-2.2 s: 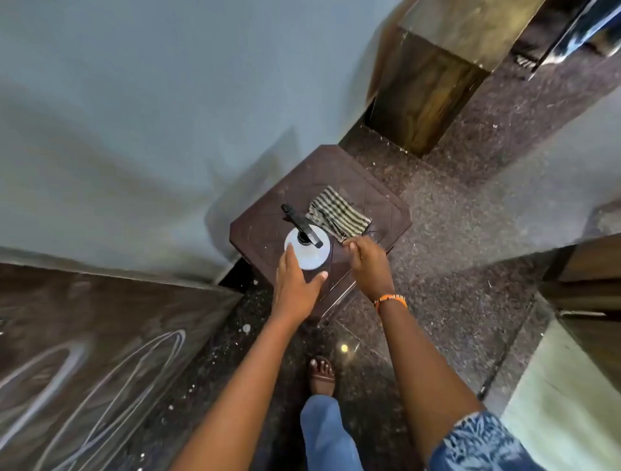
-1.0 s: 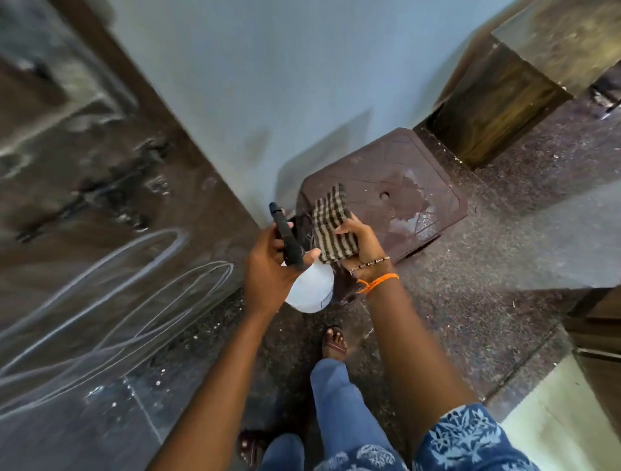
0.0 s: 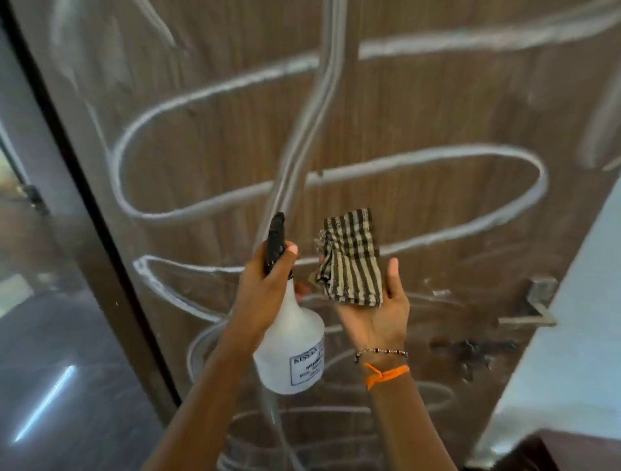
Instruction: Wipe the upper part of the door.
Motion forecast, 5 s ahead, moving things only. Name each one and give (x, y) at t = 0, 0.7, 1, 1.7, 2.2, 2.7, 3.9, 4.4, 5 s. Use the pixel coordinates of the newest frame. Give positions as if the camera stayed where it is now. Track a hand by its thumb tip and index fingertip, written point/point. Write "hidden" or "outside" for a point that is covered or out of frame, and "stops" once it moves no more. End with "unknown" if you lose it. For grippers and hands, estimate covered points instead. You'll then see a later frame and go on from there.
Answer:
white spray bottle with black nozzle: (288, 330) (159, 6) outside outside outside outside outside outside outside
checkered cloth: (349, 258) outside outside outside outside outside hidden outside outside
left hand: (294, 248)/(301, 254) outside outside unknown
right hand: (385, 251)/(341, 236) outside outside outside outside unknown

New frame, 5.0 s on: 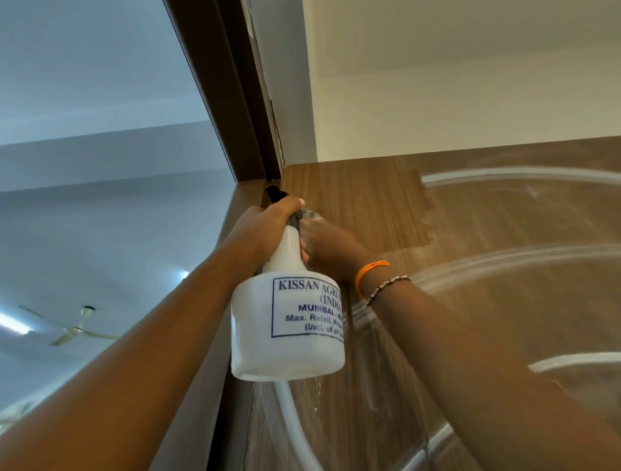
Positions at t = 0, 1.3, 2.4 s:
white spray bottle with black nozzle: (287, 301) (441, 287) (396, 251)
checkered cloth: (309, 218) (507, 201) (468, 160)
left hand: (302, 203)/(299, 227) (470, 195)/(451, 222) (419, 175)/(399, 200)
right hand: (294, 248)/(288, 234) (515, 200)/(496, 182) (465, 164)/(472, 153)

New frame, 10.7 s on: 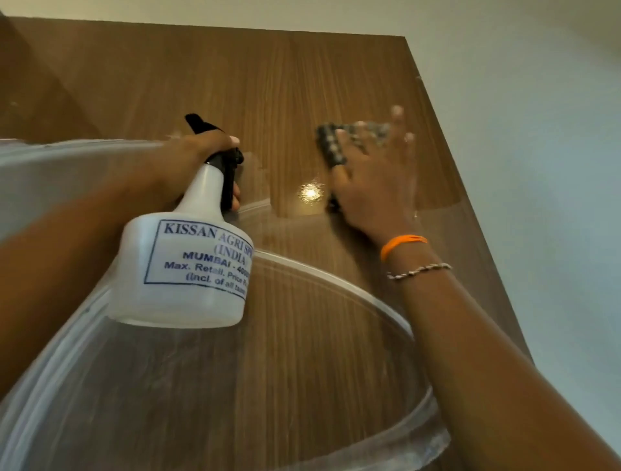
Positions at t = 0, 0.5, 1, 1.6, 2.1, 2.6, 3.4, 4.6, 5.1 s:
white spray bottle with black nozzle: hidden hidden (10, 278) (14, 295) (31, 305) outside outside outside outside
checkered cloth: hidden hidden (281, 159) (150, 157) (140, 178) (53, 181) (0, 180) outside outside

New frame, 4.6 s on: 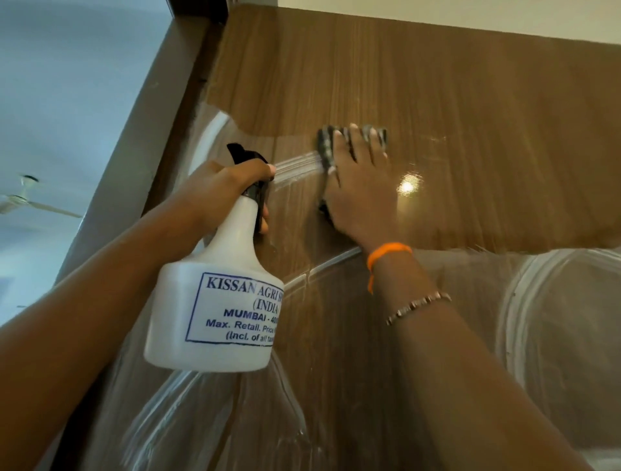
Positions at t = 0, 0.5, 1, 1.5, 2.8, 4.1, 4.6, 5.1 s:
white spray bottle with black nozzle: (221, 286) (171, 307) (127, 314) (109, 343) (37, 435) outside outside outside
checkered cloth: (342, 155) (260, 210) (262, 123) (221, 139) (175, 250) (262, 281) (313, 301) (149, 359)
left hand: (274, 168)/(272, 198) (216, 164)/(223, 205) (174, 167)/(185, 201) (160, 190)/(167, 225) (128, 228)/(138, 266) (228, 310)/(232, 340) (139, 364)/(160, 389) (39, 417)/(77, 447)
right hand: (336, 163)/(345, 124) (278, 228)/(245, 200) (262, 129)/(245, 97) (222, 143)/(200, 116) (182, 275)/(152, 246) (256, 322)/(254, 267) (291, 331)/(307, 275) (156, 406)/(129, 354)

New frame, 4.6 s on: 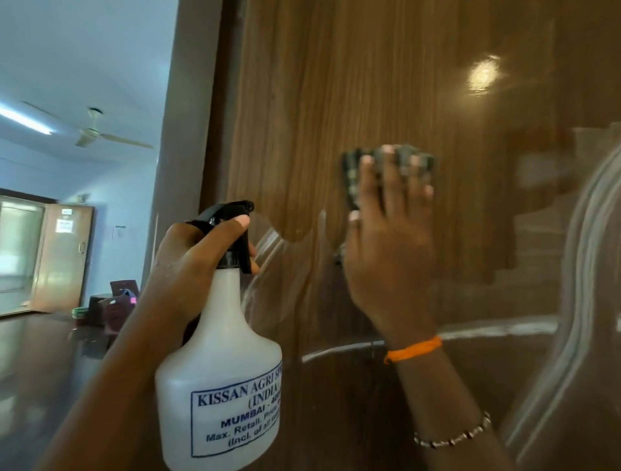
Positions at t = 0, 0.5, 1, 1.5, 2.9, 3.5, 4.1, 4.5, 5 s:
white spray bottle with black nozzle: (221, 364) (165, 406) (236, 424) (363, 420) (563, 407) (578, 396) outside outside outside
checkered cloth: (380, 180) (242, 230) (418, 248) (452, 273) outside outside (609, 129) outside outside
left hand: (243, 220)/(256, 248) (186, 249)/(210, 277) (264, 265)/(280, 282) (391, 251)/(389, 281) (578, 241)/(553, 277) (596, 240)/(571, 276) outside/(605, 280) outside outside
right hand: (359, 207)/(374, 155) (254, 263)/(227, 226) (417, 282)/(414, 226) (435, 309)/(443, 253) outside outside (620, 151)/(609, 94) outside outside

